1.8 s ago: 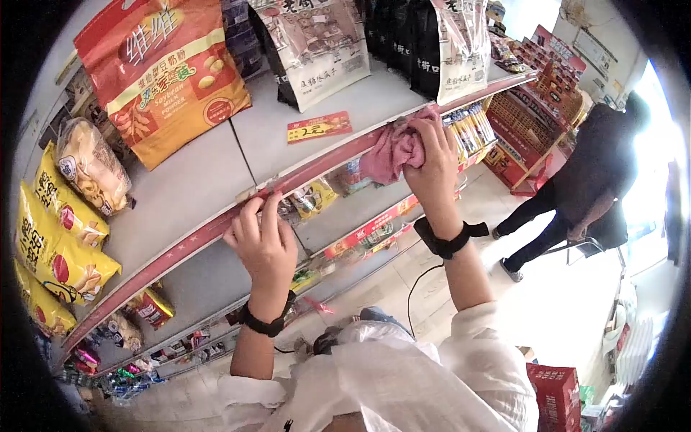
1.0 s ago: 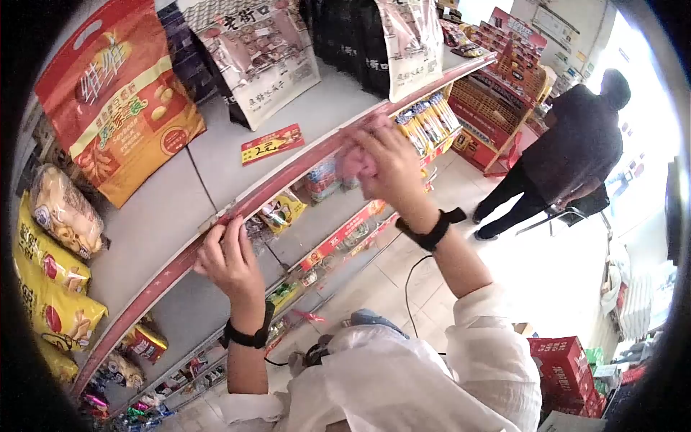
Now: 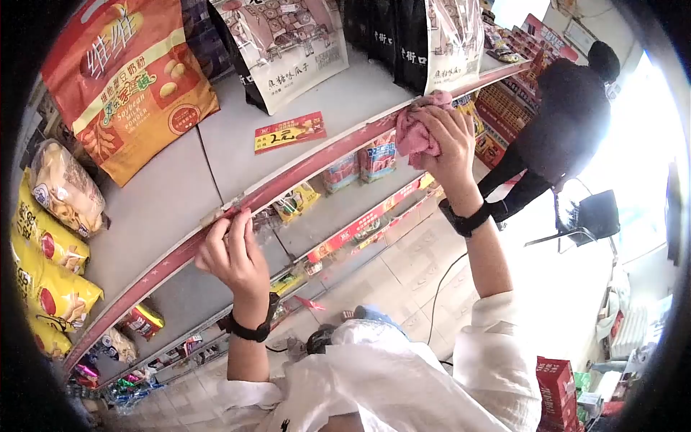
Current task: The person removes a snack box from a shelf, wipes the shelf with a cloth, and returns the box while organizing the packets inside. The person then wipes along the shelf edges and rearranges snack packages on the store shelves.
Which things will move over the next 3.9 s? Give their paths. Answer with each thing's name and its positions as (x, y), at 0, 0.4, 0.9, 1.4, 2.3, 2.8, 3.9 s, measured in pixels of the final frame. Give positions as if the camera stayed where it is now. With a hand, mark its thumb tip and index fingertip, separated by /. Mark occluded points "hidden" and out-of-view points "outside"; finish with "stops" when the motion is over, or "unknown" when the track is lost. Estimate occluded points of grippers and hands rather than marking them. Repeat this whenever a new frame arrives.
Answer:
pink cleaning cloth: (421, 130) (345, 170) (420, 130) (384, 151) (464, 123) (483, 104) (367, 162)
right hand: (418, 149)/(415, 119) (353, 190)/(335, 165) (420, 147)/(421, 119) (383, 177)/(378, 145) (459, 127)/(464, 100) (481, 110)/(483, 85) (362, 196)/(354, 153)

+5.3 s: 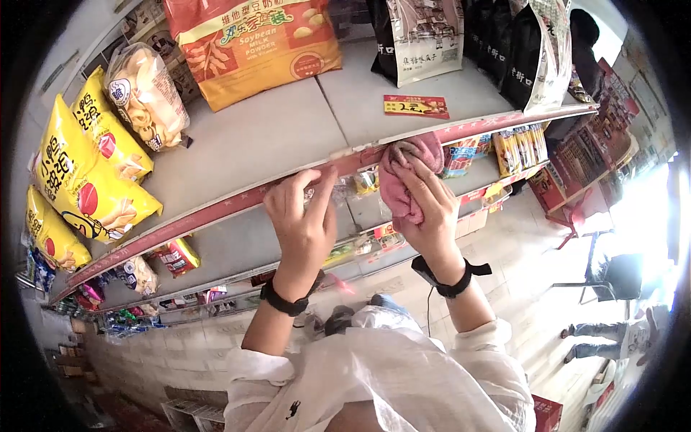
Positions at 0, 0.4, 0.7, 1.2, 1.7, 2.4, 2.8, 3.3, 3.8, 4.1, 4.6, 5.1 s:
pink cleaning cloth: (409, 175) (383, 183) (451, 183) (484, 148) (446, 174) (487, 203) (453, 199) (463, 195) (449, 205) (447, 208) (452, 197) (424, 208)
left hand: (317, 199)/(334, 170) (324, 202)/(339, 170) (381, 198)/(405, 166) (392, 190)/(408, 156) (399, 195)/(413, 158) (592, 326)/(600, 324) (610, 250)/(608, 268) (602, 254)/(605, 261) (472, 219)/(479, 211) (430, 216)/(434, 200) (407, 232)/(414, 215) (397, 231)/(394, 219)
right hand: (405, 204)/(400, 166) (379, 216)/(374, 177) (430, 204)/(448, 173) (475, 167)/(482, 134) (449, 191)/(459, 154) (493, 202)/(493, 182) (451, 215)/(445, 197) (455, 208)/(455, 192) (438, 226)/(438, 206) (432, 226)/(434, 206) (435, 210)/(436, 206) (414, 236)/(415, 215)

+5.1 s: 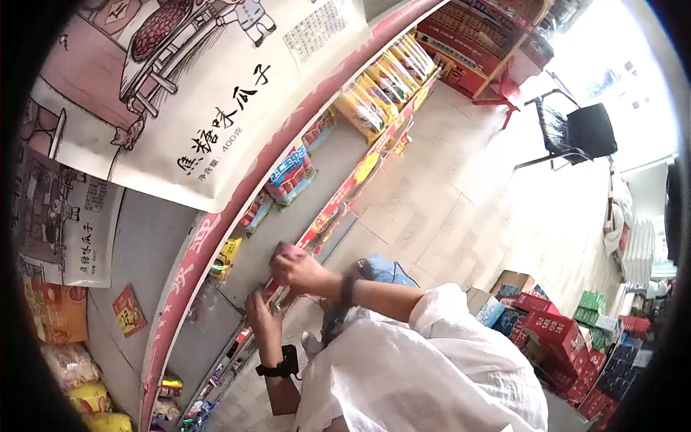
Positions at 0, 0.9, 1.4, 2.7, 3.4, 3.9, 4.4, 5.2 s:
pink cleaning cloth: (285, 256) (323, 232) (280, 315) (197, 374) (161, 335) (196, 364) (241, 380) (448, 246)
left hand: (271, 300)/(261, 292) (266, 313)/(251, 300) (253, 345)/(229, 336) (226, 389)/(206, 393) (275, 401)/(268, 397) (272, 397)/(266, 392) (246, 371)/(245, 365) (439, 270)/(423, 235)
right hand: (291, 295)/(278, 273) (322, 253)/(309, 238) (288, 316)/(276, 312) (216, 382)/(199, 383) (164, 340)/(158, 331) (213, 375)/(201, 371) (257, 392)/(245, 380) (453, 245)/(444, 228)

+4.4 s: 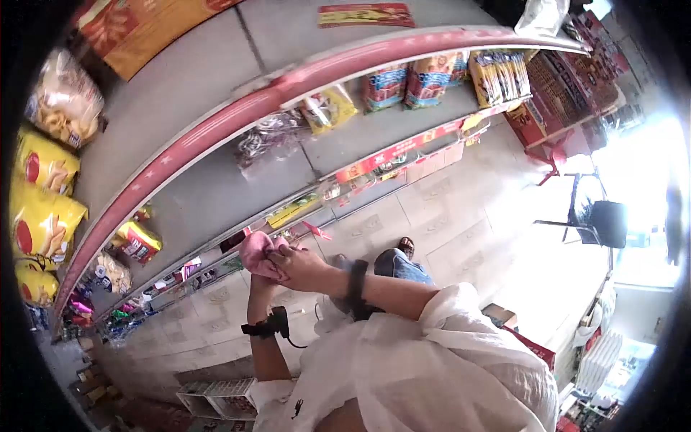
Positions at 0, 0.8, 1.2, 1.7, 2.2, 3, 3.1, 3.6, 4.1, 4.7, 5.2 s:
pink cleaning cloth: (262, 255) (528, 186) (598, 60) (590, 52) (582, 45) (586, 67) (587, 67) (586, 65) (591, 68) (601, 51) (561, 17)
left hand: (266, 253)/(268, 246) (521, 198)/(518, 167) (577, 78)/(573, 45) (573, 63)/(575, 59) (586, 63)/(582, 57) (586, 67)/(583, 57) (586, 69)/(584, 58) (585, 69)/(584, 54) (590, 69)/(586, 54) (607, 63)/(602, 48) (585, 59)/(585, 45)
right hand: (275, 278)/(268, 257) (533, 185)/(527, 174) (591, 75)/(602, 62) (591, 55)/(592, 55) (589, 54)/(581, 47) (583, 62)/(585, 52) (582, 60)/(584, 53) (582, 60)/(584, 54) (584, 63)/(584, 54) (600, 58)/(600, 45) (562, 17)/(558, 10)

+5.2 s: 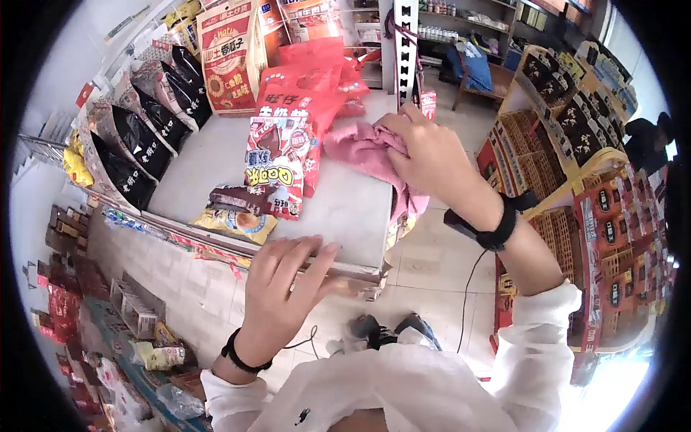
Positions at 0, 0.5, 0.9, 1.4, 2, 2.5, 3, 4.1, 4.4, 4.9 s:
pink cleaning cloth: (376, 157) (387, 162) (343, 211) (343, 145) (377, 171) (429, 186) (389, 270) (390, 244) (386, 264) (388, 241)
left hand: (331, 281)/(330, 247) (326, 279)/(329, 248) (325, 280)/(325, 255) (338, 279)/(334, 254) (377, 291)/(374, 238) (395, 294)/(382, 272) (350, 298)/(340, 294) (385, 286)/(377, 275) (375, 286)/(368, 282) (371, 285)/(367, 283)
right hand: (393, 154)/(380, 135) (379, 162)/(369, 145) (378, 242)/(379, 231) (361, 166)/(354, 158) (391, 197)/(385, 185) (447, 204)/(445, 187) (392, 278)/(386, 269) (383, 262)/(380, 251) (386, 274)/(381, 266) (382, 250)/(378, 242)

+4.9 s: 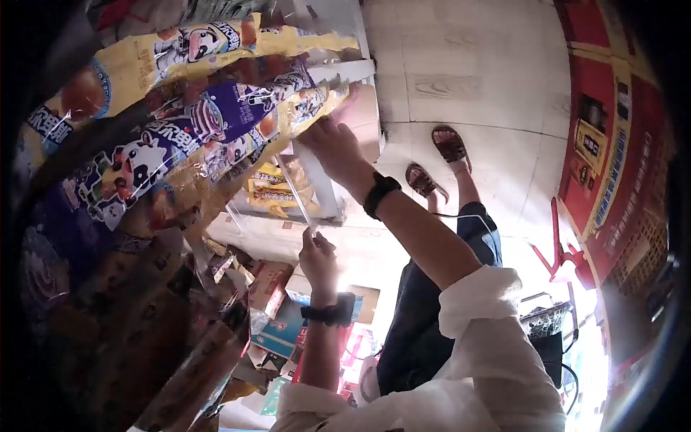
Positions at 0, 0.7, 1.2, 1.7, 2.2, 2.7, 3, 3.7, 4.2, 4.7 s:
pink cleaning cloth: (329, 117) (338, 188) (411, 203) (467, 188) hidden hidden hidden hidden hidden hidden
left hand: (319, 234)/(314, 226) (308, 219)/(301, 210) (305, 222)/(299, 213) (330, 234)/(324, 230) unknown
right hand: (319, 149)/(301, 136) (333, 213)/(317, 199) (416, 224)/(407, 210) (487, 216)/(475, 205) unknown

